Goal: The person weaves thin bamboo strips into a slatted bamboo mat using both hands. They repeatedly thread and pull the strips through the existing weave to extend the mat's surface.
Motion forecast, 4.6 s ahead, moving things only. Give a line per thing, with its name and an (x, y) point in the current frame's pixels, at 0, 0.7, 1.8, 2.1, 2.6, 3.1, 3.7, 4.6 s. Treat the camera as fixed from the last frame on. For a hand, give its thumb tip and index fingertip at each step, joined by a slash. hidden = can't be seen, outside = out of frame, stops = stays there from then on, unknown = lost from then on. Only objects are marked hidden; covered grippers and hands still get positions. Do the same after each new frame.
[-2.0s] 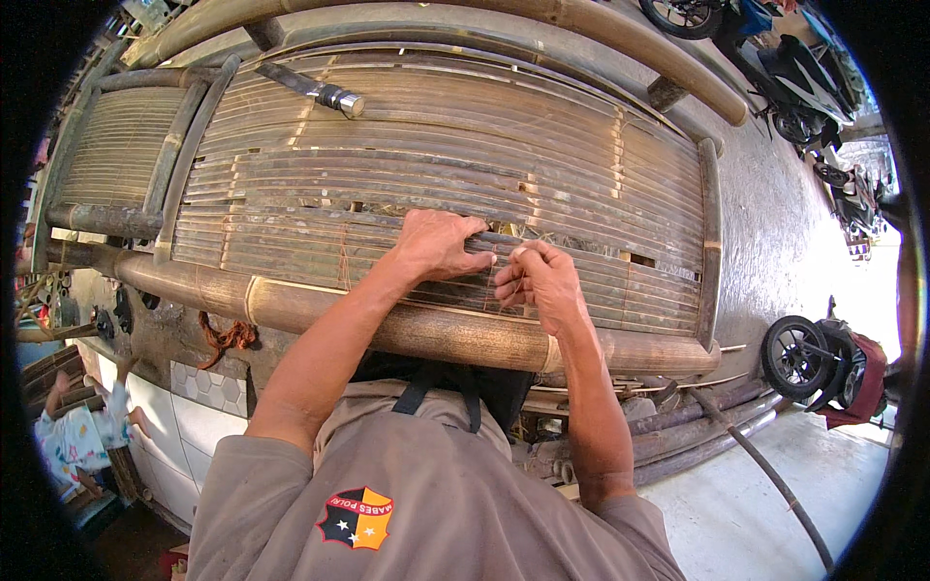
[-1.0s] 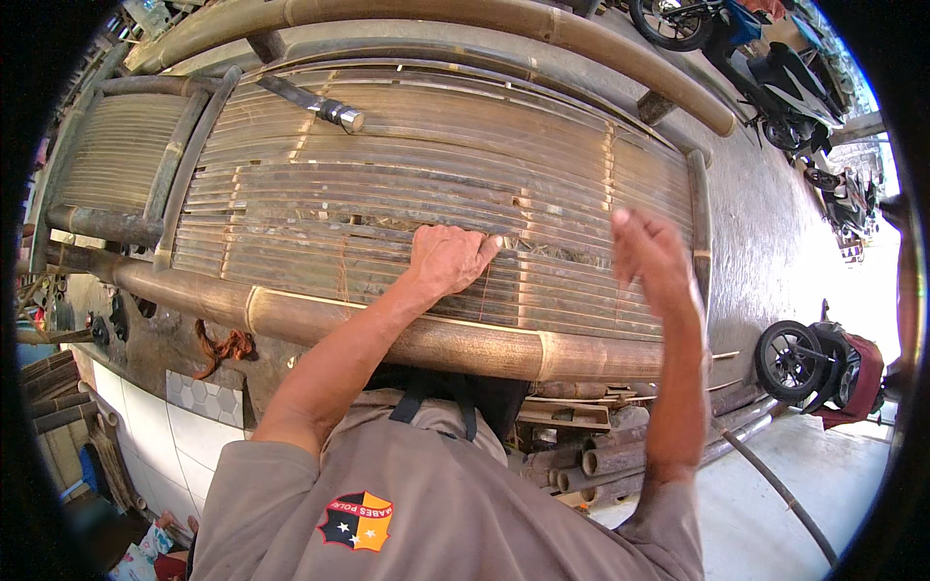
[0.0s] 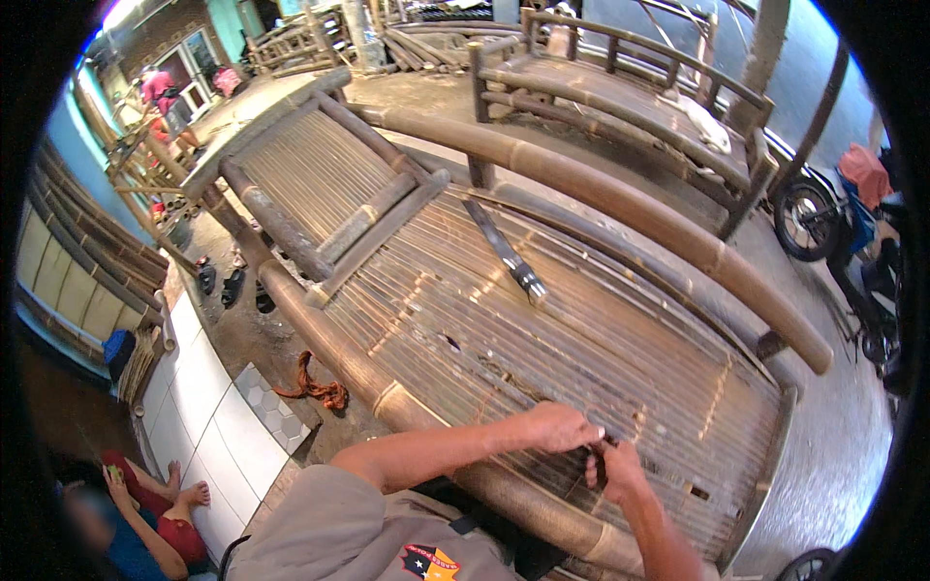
thin brown binding strip: (597, 443) (582, 455) (608, 417) (609, 418) (610, 418) (623, 425) (611, 438) (597, 439)
left hand: (600, 433)/(585, 441) (606, 446)/(556, 466) (627, 428)/(581, 457) (632, 432)/(583, 460) (633, 432)/(582, 462) (615, 436)/(586, 447) (588, 441)/(592, 434) (584, 436)/(583, 429)
right hand: (594, 439)/(590, 448) (582, 449)/(574, 453) (599, 435)/(586, 445) (602, 434)/(592, 444) (604, 434)/(592, 446) (602, 463)/(603, 466) (611, 463)/(619, 458) (603, 438)/(605, 450)

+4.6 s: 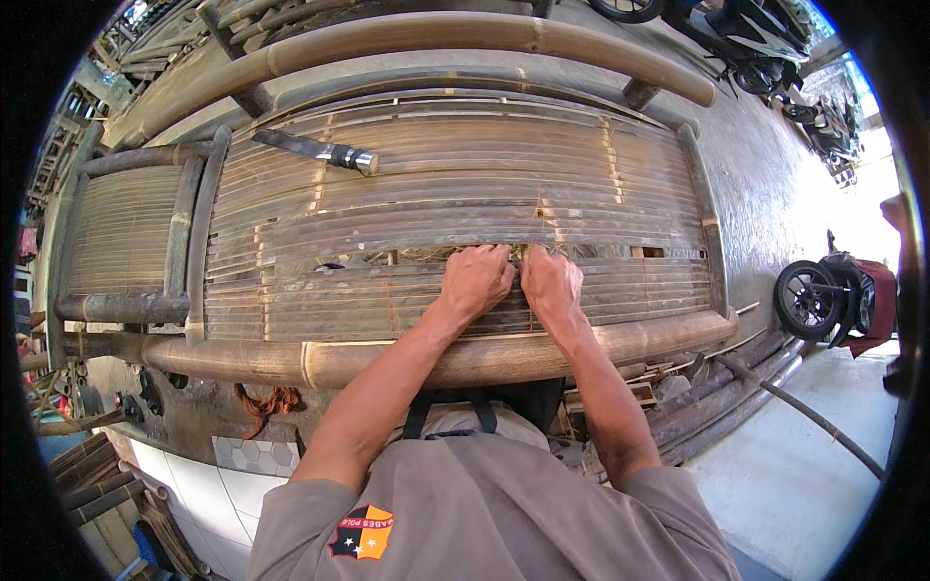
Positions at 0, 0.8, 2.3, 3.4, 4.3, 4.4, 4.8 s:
thin brown binding strip: (520, 259) (572, 169) (514, 225) (548, 255) (514, 235) (520, 243) (536, 200)
left hand: (506, 264)/(500, 257) (528, 242)/(503, 268) (533, 228)/(518, 251) (529, 256)/(507, 271) (527, 263)/(522, 268) (527, 256)/(526, 264) (509, 193)/(515, 196)
right hand: (525, 254)/(535, 264) (632, 38)/(625, 65) (522, 253)/(520, 267) (576, 260)/(588, 268) (681, 226)/(689, 222) (618, 248)/(624, 238) (564, 211)/(552, 238)

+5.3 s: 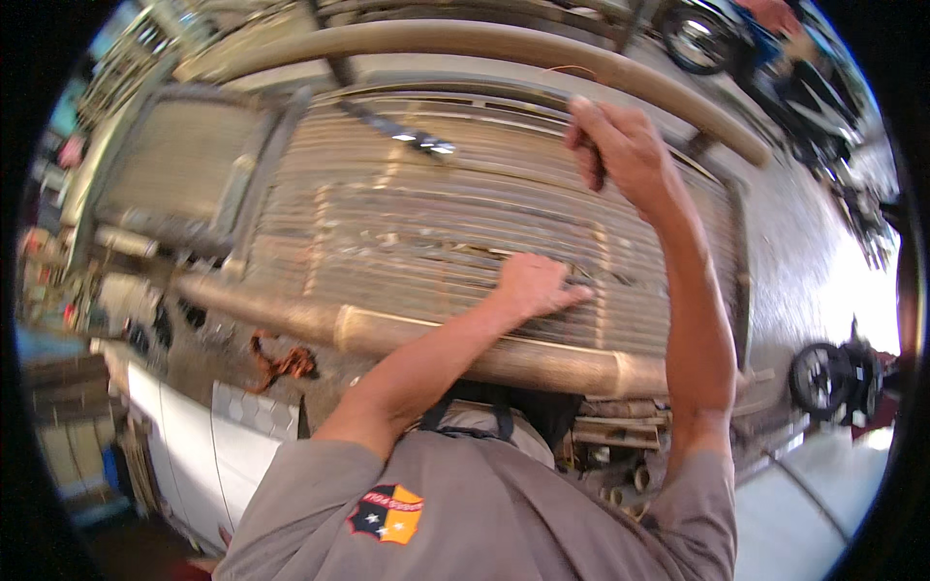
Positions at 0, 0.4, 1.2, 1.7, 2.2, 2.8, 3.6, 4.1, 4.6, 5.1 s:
thin brown binding strip: (578, 145) (552, 224) (568, 268) (573, 266) (577, 271) (581, 277) (572, 287) (578, 295) (582, 271) (563, 273)
left hand: (586, 292)/(547, 285) (574, 267)/(553, 281) (570, 263)/(547, 283) (588, 259)/(562, 297) (592, 257)/(566, 296) (575, 274)/(554, 286) (566, 284)/(569, 279) (564, 277)/(554, 280) (564, 278)/(550, 287) (562, 287)/(551, 284)
right hand: (578, 103)/(580, 149) (555, 182)/(557, 157) (567, 276)/(563, 287) (569, 271)/(566, 279) (572, 266)/(568, 279) (616, 290)/(614, 280) (578, 287)/(573, 284) (589, 306)/(589, 322) (637, 244)/(630, 258) (563, 269)/(556, 290)

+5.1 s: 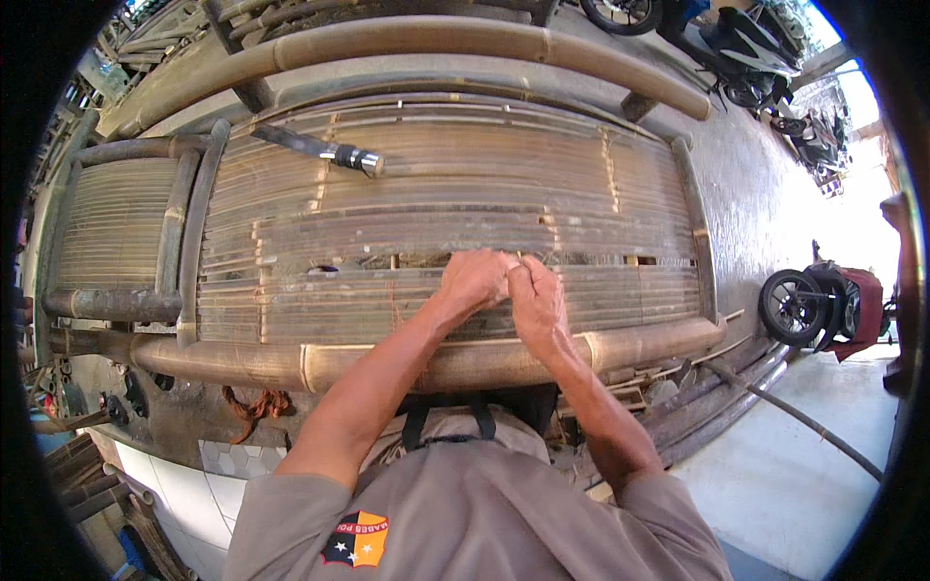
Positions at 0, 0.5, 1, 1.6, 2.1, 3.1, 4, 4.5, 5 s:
thin brown binding strip: (516, 264) (519, 300) stops
thin brown binding strip: (394, 302) (394, 302) (396, 307) (422, 223) (378, 258) (403, 248) (398, 258) (400, 255) (409, 239)
left hand: (517, 276)/(506, 275) (412, 278)/(409, 262) (385, 273)/(379, 268) (402, 259)/(387, 270) (370, 240)/(385, 267) (412, 241)/(402, 292) (408, 239)/(406, 269) (412, 237)/(402, 285) (407, 242)/(400, 277)
right hand: (516, 262)/(512, 285) (624, 281)/(630, 271) (402, 335)/(423, 330) (481, 172)/(495, 180) (402, 271)/(405, 277) (400, 262)/(394, 272) (400, 266)/(398, 281) (404, 261)/(400, 267) (411, 268)/(416, 288)

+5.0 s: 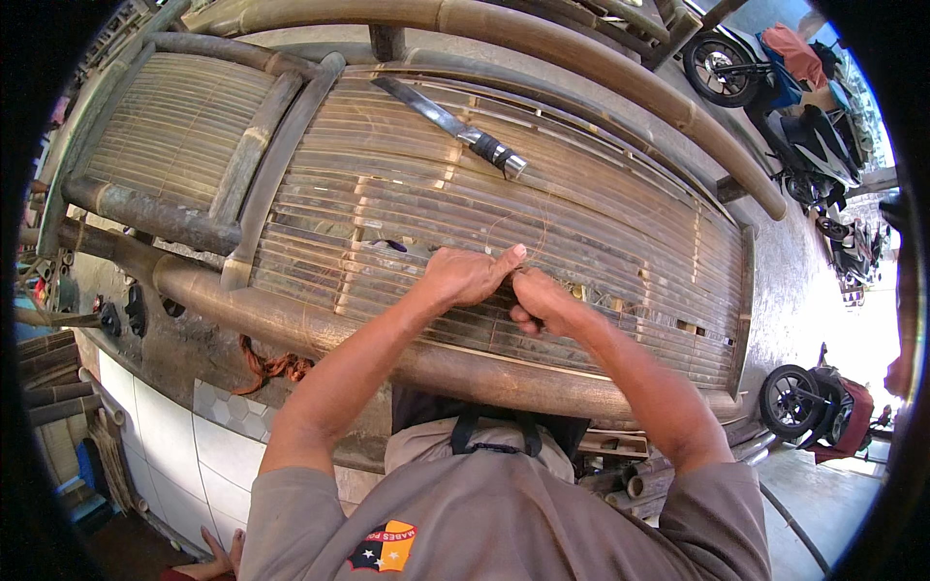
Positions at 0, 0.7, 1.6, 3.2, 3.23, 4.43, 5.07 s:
thin brown binding strip: (530, 254) (512, 269) (501, 275) (489, 264) (488, 262) (488, 253) (497, 263)
left hand: (524, 255)/(489, 282) (505, 276)/(489, 274) (505, 274)/(485, 275) (485, 241)/(479, 266) (486, 240)/(481, 265) (480, 230)/(474, 265) (494, 253)/(461, 263)
right hand: (508, 278)/(508, 300) (543, 289)/(545, 282) (613, 278)/(619, 259) (495, 277)/(511, 278) (491, 273)/(510, 275) (514, 262)/(519, 280) (496, 273)/(493, 285)

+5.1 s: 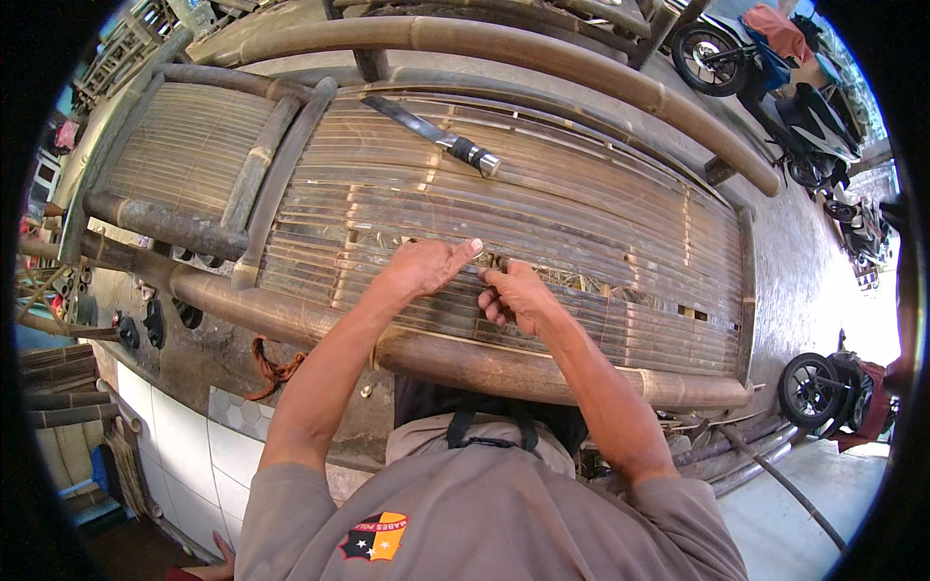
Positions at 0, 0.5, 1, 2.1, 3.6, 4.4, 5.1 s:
thin brown binding strip: (484, 259) (489, 264) (490, 263) (500, 269) (480, 274) (497, 265) (483, 271)
left hand: (478, 248)/(452, 262) (507, 245)/(473, 282) (507, 235)/(491, 281) (500, 264)/(471, 281) (473, 282)/(473, 278) (482, 273)/(469, 276) (478, 281)/(472, 270)
right hand: (482, 267)/(481, 279) (483, 261)/(473, 268) (485, 263)/(477, 272) (501, 290)/(514, 283) (488, 279)/(496, 274) (526, 222)/(524, 242) (509, 253)/(502, 264)

